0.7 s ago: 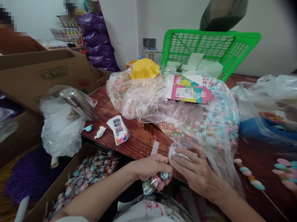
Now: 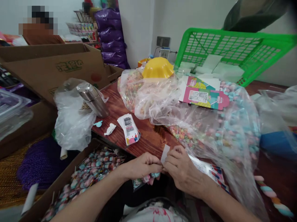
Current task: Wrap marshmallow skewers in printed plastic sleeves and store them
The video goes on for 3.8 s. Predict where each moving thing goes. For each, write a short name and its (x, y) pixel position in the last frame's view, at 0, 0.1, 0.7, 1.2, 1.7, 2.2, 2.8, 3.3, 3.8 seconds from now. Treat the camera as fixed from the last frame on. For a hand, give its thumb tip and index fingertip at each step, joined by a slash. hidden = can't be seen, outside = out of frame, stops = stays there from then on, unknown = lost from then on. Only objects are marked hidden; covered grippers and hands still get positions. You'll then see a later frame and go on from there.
wrapped marshmallow skewer: (148, 179) (149, 173) (145, 161) (145, 160) (163, 163) (172, 166) (187, 182) (192, 215) (197, 181)
gold twist tie: hidden hidden hidden hidden (169, 149) (175, 151) (191, 168) (209, 209) hidden
left hand: (165, 170)/(160, 177) (161, 166)/(152, 174) (152, 151)/(154, 156) (150, 150)/(150, 156) (168, 150)/(170, 154) (179, 157)/(180, 159) (202, 179)/(194, 184) outside (203, 193)/(205, 187)
right hand: (168, 166)/(167, 173) (163, 161)/(166, 168) (175, 134)/(172, 135) (173, 143)/(172, 145) (176, 155)/(167, 152) (184, 160)/(178, 154) (197, 180)/(199, 184) outside (211, 197)/(204, 198)

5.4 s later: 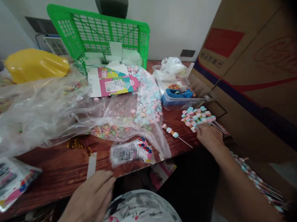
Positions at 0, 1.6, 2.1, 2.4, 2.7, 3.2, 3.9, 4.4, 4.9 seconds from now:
pastel marshmallow skewer: hidden hidden hidden hidden hidden (163, 128) (142, 160) (164, 147) (167, 158)
left hand: (106, 190)/(116, 181) (129, 153)/(129, 157) (129, 151)/(130, 156) (129, 151)/(130, 154) (130, 153)/(130, 155) (129, 138)/(135, 132) (130, 147)/(135, 155) (135, 152)/(136, 139) (129, 155)/(132, 158)
right hand: (196, 129)/(195, 130) (208, 118)/(206, 119) (195, 102)/(202, 108) unknown

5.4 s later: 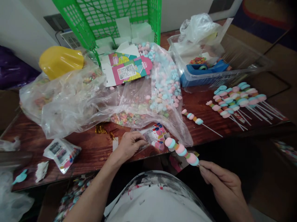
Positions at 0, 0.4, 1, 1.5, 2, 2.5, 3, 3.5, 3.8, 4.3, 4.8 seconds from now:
pastel marshmallow skewer: (181, 150) (174, 153) (167, 153) (160, 158) (142, 159) (128, 158) (128, 173) (126, 169) (108, 197) (100, 193) (94, 190)
printed plastic sleeve: (151, 138) (149, 142) (152, 149) (160, 158) (142, 159) (128, 159) (129, 175) (125, 171) (107, 200) (98, 197) (94, 192)
left hand: (145, 141)/(146, 144) (147, 142)/(147, 145) (156, 156)/(156, 139) (170, 170)/(161, 160) (152, 146)/(153, 150) (127, 138)/(134, 138) (123, 154)/(131, 155) (131, 151)/(132, 160) (122, 176)/(124, 181) (113, 168)/(113, 177) (98, 175)/(101, 184)
right hand: (201, 170)/(198, 163) (199, 172)/(190, 162) (196, 163)/(184, 158) (176, 160)/(171, 163) (159, 140)/(148, 144) (134, 143)/(134, 146) (128, 147)/(124, 148) (136, 144)/(133, 143) (134, 166)/(119, 171) (117, 158)/(117, 160) (108, 155)/(113, 160)

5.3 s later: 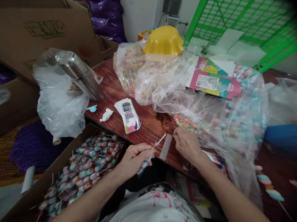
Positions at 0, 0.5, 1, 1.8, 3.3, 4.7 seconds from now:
pastel marshmallow skewer: (147, 162) (157, 161) (163, 160) (179, 161) (238, 158) hidden
printed plastic sleeve: (146, 163) (156, 162) (163, 162) (179, 161) (238, 158) hidden
gold twist tie: (171, 133) (184, 136) (170, 146) (188, 154) hidden hidden
left hand: (154, 150)/(155, 158) (167, 146)/(166, 152) (172, 149)/(170, 156) (187, 153)/(183, 164) (249, 192)/(243, 186) (139, 165)/(140, 162)
right hand: (178, 135)/(175, 137) (190, 139)/(183, 132) (183, 152)/(167, 142) (193, 160)/(191, 159) (244, 161)/(238, 164) (187, 192)/(184, 190)

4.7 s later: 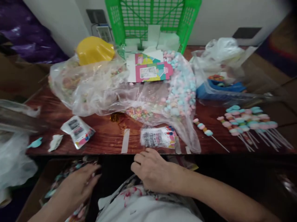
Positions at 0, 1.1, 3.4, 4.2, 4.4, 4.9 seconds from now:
pastel marshmallow skewer: hidden hidden hidden (201, 141) (186, 140) (174, 144)
printed plastic sleeve: hidden hidden hidden (161, 135) (161, 138) (160, 141)
left hand: (96, 175)/(100, 172) (160, 140)/(164, 143) (161, 138)/(161, 139) (158, 137)/(158, 138) (158, 138)/(158, 139) (159, 141)/(161, 142)
right hand: (137, 172)/(135, 172) (245, 126)/(244, 130) (249, 137)/(248, 136) (226, 153)/(220, 148) (208, 151)/(200, 147) (202, 152)/(189, 147)

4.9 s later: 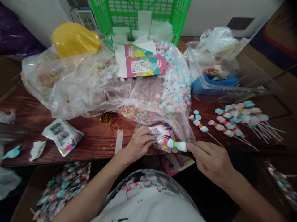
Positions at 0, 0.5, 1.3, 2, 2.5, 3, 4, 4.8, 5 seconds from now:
pastel marshmallow skewer: (171, 144) (167, 152) (154, 150) (151, 151) (147, 170) (138, 158) (140, 176) (105, 189) (99, 197)
printed plastic sleeve: (157, 141) (165, 152) (154, 150) (152, 151) (146, 171) (138, 158) (140, 178) (104, 191) (97, 200)
left hand: (155, 141)/(157, 141) (172, 165)/(167, 152) (150, 149)/(149, 150) (149, 152)/(148, 150) (158, 154)/(157, 153) (140, 144)/(142, 146) (152, 151)/(152, 161) (114, 173)/(112, 184) (111, 181)/(114, 186)
right hand: (200, 151)/(187, 147) (198, 160)/(181, 154) (187, 154)/(176, 157) (172, 151)/(165, 155) (161, 146)/(153, 149) (146, 150)/(145, 154) (160, 150)/(149, 148) (120, 169)/(110, 168) (117, 172)/(119, 177)

